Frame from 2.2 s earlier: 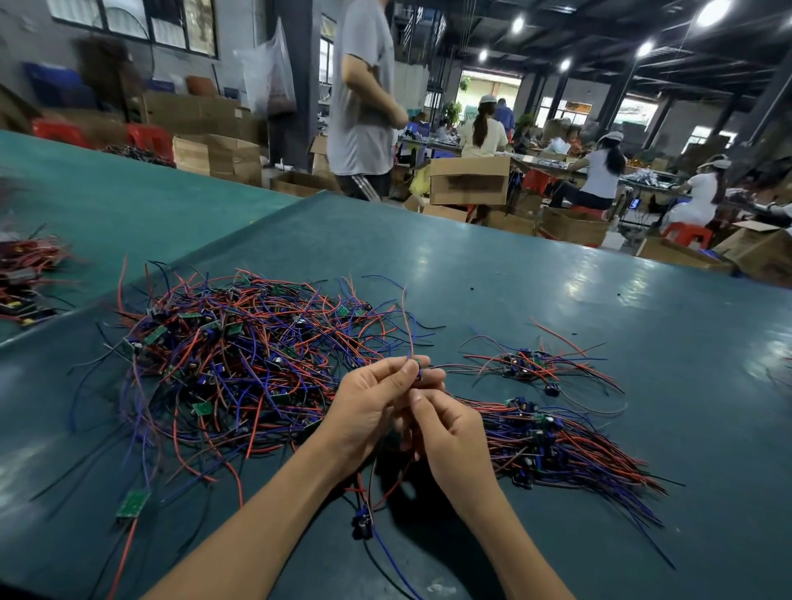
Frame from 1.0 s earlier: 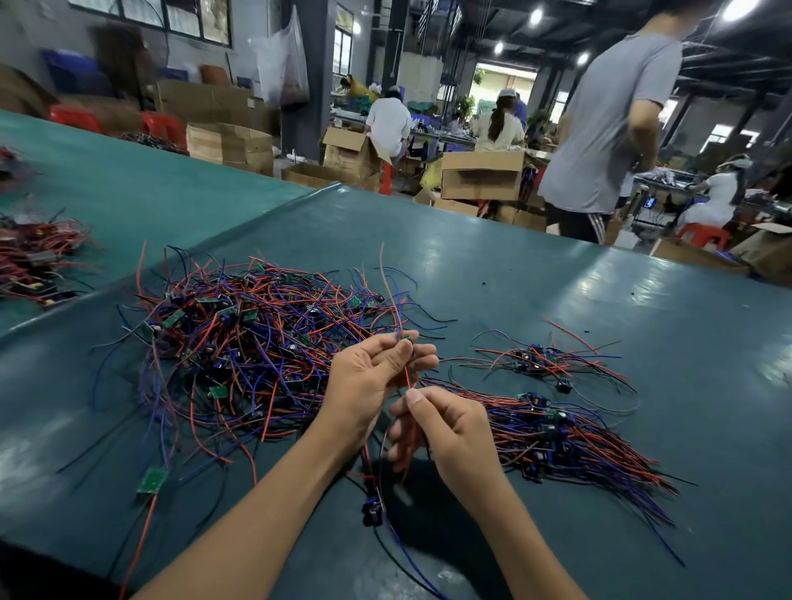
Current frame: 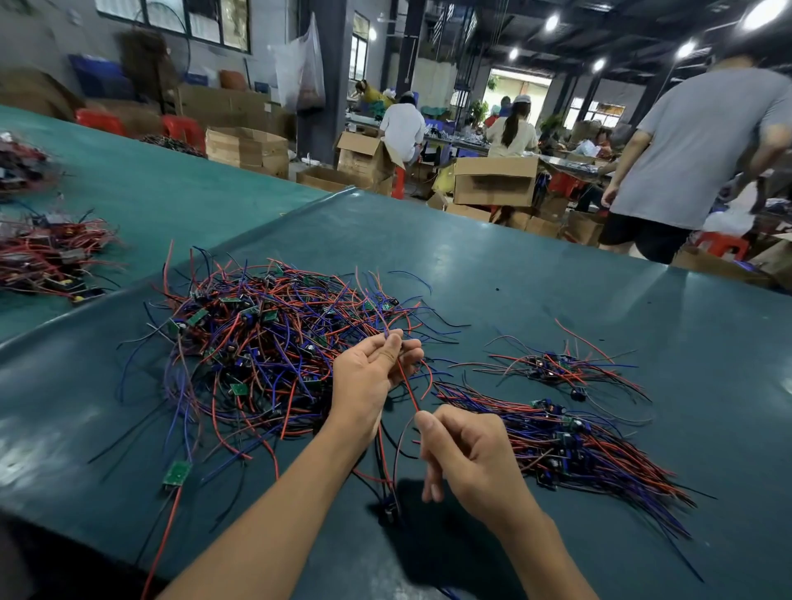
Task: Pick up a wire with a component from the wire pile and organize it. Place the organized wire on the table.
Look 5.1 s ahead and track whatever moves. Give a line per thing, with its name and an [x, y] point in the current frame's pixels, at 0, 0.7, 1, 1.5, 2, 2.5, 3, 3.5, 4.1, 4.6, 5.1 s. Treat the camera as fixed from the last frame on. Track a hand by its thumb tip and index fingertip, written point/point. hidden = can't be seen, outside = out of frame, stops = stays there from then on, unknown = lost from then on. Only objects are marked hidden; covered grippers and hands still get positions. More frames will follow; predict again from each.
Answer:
small green circuit board with red, black and blue wires: [396, 345] [435, 363] [452, 382] [464, 372] [497, 369] [573, 401] [568, 410] stops
left hand: [397, 337]/[407, 338] [431, 352]/[453, 346] [447, 374]/[472, 362] [454, 375]/[473, 362] [459, 384]/[472, 376] [471, 405]/[476, 401] [455, 400]/[457, 386] [362, 318]/[370, 285] [407, 310]/[414, 309] [438, 241]/[438, 235] [419, 308]/[427, 320]
right hand: [422, 412]/[429, 454] [468, 369]/[446, 389] [457, 375]/[462, 408] [465, 368]/[460, 388] [505, 375]/[483, 351] [644, 383]/[625, 387] [671, 429]/[674, 428] [455, 377]/[441, 362] [419, 420]/[404, 416] [430, 411]/[415, 398] [427, 414]/[413, 401]

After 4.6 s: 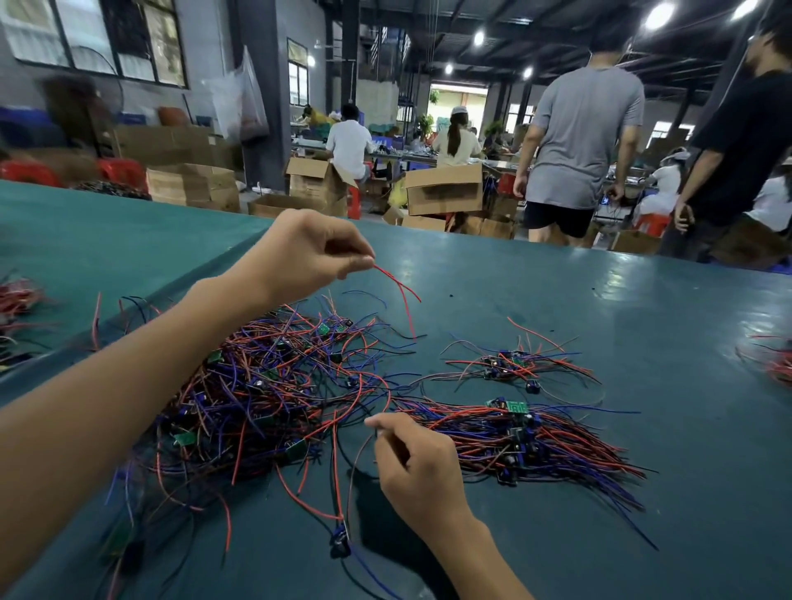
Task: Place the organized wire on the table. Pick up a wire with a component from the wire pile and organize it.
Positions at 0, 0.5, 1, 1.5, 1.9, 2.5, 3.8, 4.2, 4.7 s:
small green circuit board with red, black and blue wires: hidden hidden hidden hidden [327, 316] [355, 310] [372, 444] [378, 449] [360, 395]
left hand: [368, 265]/[368, 258] [366, 330]/[376, 340] [323, 354]/[331, 346] [345, 357]/[337, 352] [350, 294]/[351, 307] [353, 304]/[378, 310] [398, 422]/[383, 433] [400, 427]/[386, 440] [368, 379]/[381, 378]
right hand: [385, 432]/[369, 421] [383, 435]/[368, 424] [377, 439]/[360, 428] [372, 445]/[359, 436] [373, 446]/[358, 440] [393, 419]/[379, 404] [401, 388]/[393, 402] [436, 332]/[430, 344] [433, 320]/[424, 325]

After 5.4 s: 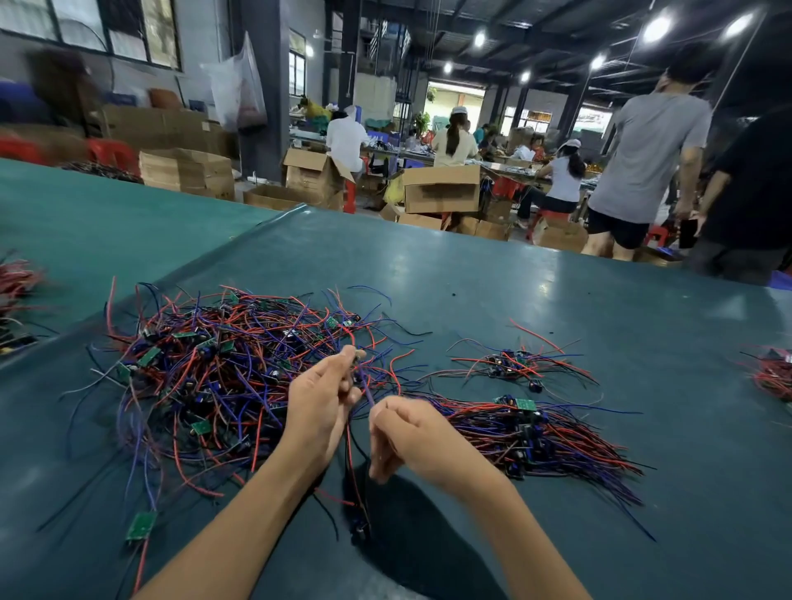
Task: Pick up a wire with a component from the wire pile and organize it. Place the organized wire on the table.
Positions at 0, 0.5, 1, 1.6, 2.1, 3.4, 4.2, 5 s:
small green circuit board with red, black and blue wires: [350, 362] [347, 348] [360, 354] [371, 364] [380, 364] [410, 390] [523, 389] [483, 397]
left hand: [354, 353]/[366, 363] [342, 348]/[354, 351] [361, 361]/[355, 355] [364, 358]/[366, 370] [383, 377]/[376, 365] [409, 412]/[407, 383] [413, 389]/[413, 392] [291, 328]/[296, 317]
right hand: [376, 417]/[372, 438] [418, 405]/[415, 430] [472, 369]/[485, 356] [386, 427]/[377, 415] [388, 418]/[381, 403] [415, 393]/[417, 384] [571, 371]/[567, 371] [517, 364]/[511, 353]

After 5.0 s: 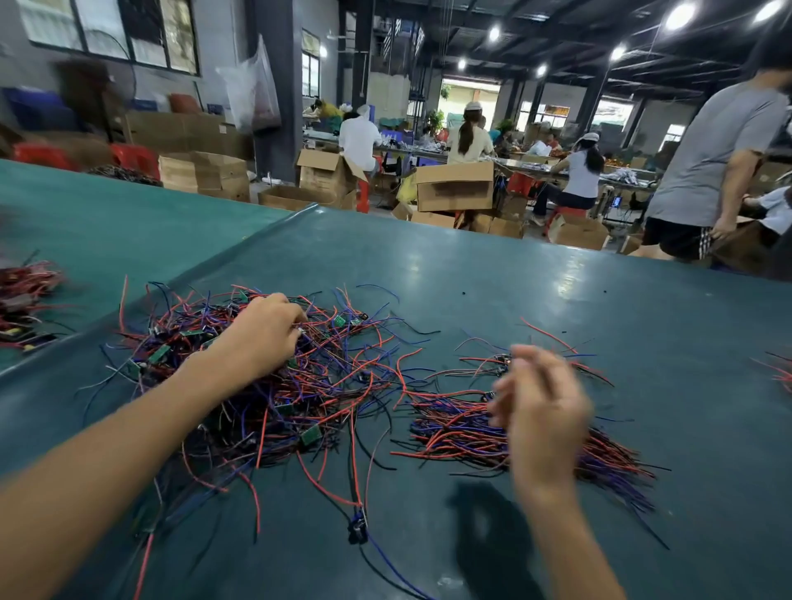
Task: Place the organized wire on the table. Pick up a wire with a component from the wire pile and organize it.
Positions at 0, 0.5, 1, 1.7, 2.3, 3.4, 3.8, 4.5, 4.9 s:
small green circuit board with red, black and blue wires: hidden hidden [296, 321] [383, 292] [417, 390] [426, 405] [421, 411] [414, 419] [394, 378]
left hand: [296, 327]/[302, 315] [294, 334]/[303, 320] [285, 314]/[288, 304] [376, 297]/[396, 303] [421, 393]/[427, 416] [428, 413]/[431, 414] [431, 420]/[421, 432] [427, 418]/[419, 432] [392, 368]/[403, 375]
right hand: [522, 363]/[515, 352] [375, 436]/[364, 426] [384, 430]/[375, 418] [398, 414]/[387, 403] [433, 385]/[419, 395] [428, 389]/[424, 385] [423, 401]/[420, 412] [455, 316]/[457, 327] [398, 393]/[398, 414]

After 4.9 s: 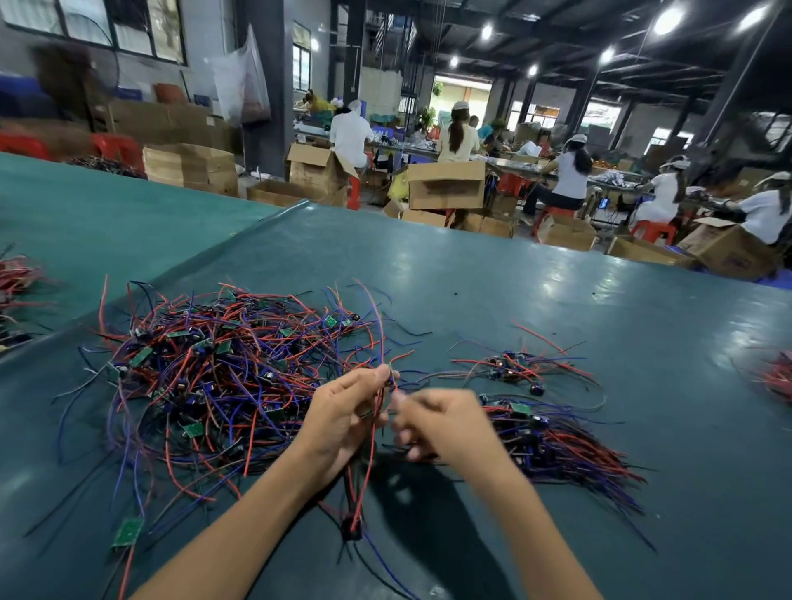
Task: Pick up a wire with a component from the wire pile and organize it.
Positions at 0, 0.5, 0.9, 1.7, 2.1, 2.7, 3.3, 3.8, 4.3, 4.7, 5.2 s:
small green circuit board with red, black and blue wires: [389, 381] [386, 390] [382, 380] [382, 362] [379, 366] [404, 381] [401, 375] [408, 359] [482, 397] stops
left hand: [387, 371]/[397, 378] [390, 374]/[397, 392] [381, 368]/[393, 386] [380, 368]/[372, 359] [372, 360]/[370, 369] [399, 384]/[392, 385] [391, 377]/[394, 372] [382, 373]/[387, 368] [408, 396]/[413, 394] [405, 394]/[411, 401] [354, 328]/[362, 321]
right hand: [392, 397]/[393, 418] [380, 423]/[368, 448] [412, 466]/[405, 500] [476, 417]/[504, 383] [354, 471]/[346, 456] [407, 364]/[389, 384] [405, 384]/[399, 363] [433, 350]/[424, 347] [558, 379]/[557, 384] [573, 403]/[576, 402] [563, 382]/[564, 372]

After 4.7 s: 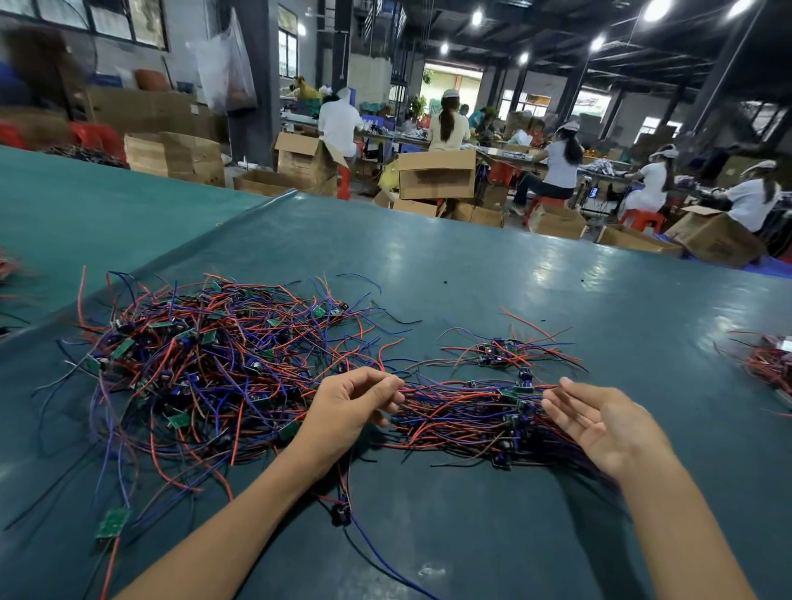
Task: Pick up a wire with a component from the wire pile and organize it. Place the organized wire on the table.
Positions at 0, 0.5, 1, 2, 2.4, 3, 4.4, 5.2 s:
small green circuit board with red, black and blue wires: hidden hidden hidden hidden hidden [290, 295] [399, 375] [428, 392]
left hand: [392, 382]/[398, 389] [339, 317]/[347, 310] [278, 338]/[279, 333] [287, 328]/[284, 314] [285, 335]/[286, 317] [283, 295]/[272, 301] [400, 383]/[412, 345] [427, 404]/[424, 381]
right hand: [559, 388]/[562, 388] [549, 367]/[549, 357] [385, 434]/[376, 421] [387, 436]/[378, 419] [387, 434]/[379, 419] [388, 432]/[380, 421] [428, 397]/[421, 381] [434, 390]/[432, 389]

